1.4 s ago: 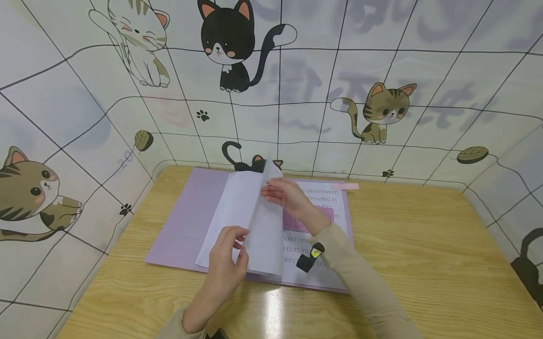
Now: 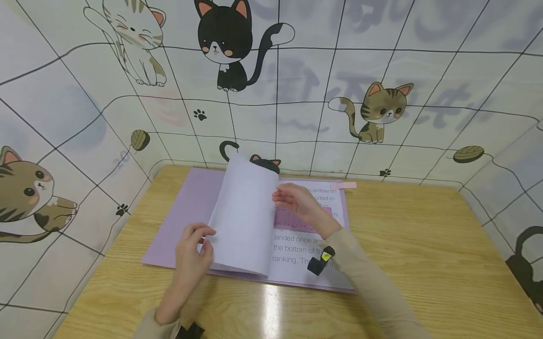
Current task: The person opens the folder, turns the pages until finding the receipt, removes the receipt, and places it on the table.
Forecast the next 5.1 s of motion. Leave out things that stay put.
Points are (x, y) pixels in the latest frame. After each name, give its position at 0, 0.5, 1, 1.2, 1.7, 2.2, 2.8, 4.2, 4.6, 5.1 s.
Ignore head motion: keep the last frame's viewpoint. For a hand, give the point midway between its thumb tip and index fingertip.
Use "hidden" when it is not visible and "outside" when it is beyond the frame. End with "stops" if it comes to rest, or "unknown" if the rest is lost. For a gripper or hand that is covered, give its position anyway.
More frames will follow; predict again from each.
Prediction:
pink receipt: (300, 221) (300, 221) (300, 221) (300, 221) (300, 221) (302, 219) (302, 220) (303, 219) (303, 217) (310, 217)
right hand: (281, 189) (294, 193) (311, 200) (317, 203) (324, 208) (325, 212) (323, 214) (324, 214) (326, 212) (332, 212)

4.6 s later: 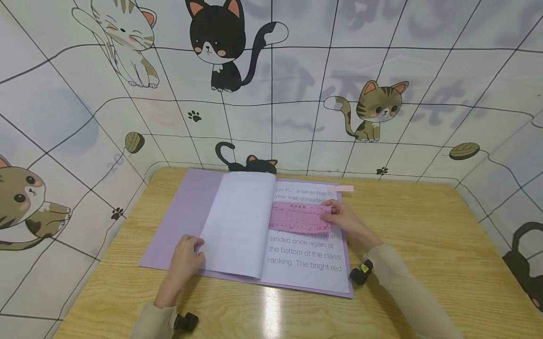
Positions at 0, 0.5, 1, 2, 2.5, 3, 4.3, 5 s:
pink receipt: (300, 218) (306, 218) (317, 214) (344, 210) (359, 212) (375, 218) (396, 239) hidden
right hand: (323, 212) (329, 212) (339, 210) (368, 209) (384, 210) (398, 215) (418, 234) unknown

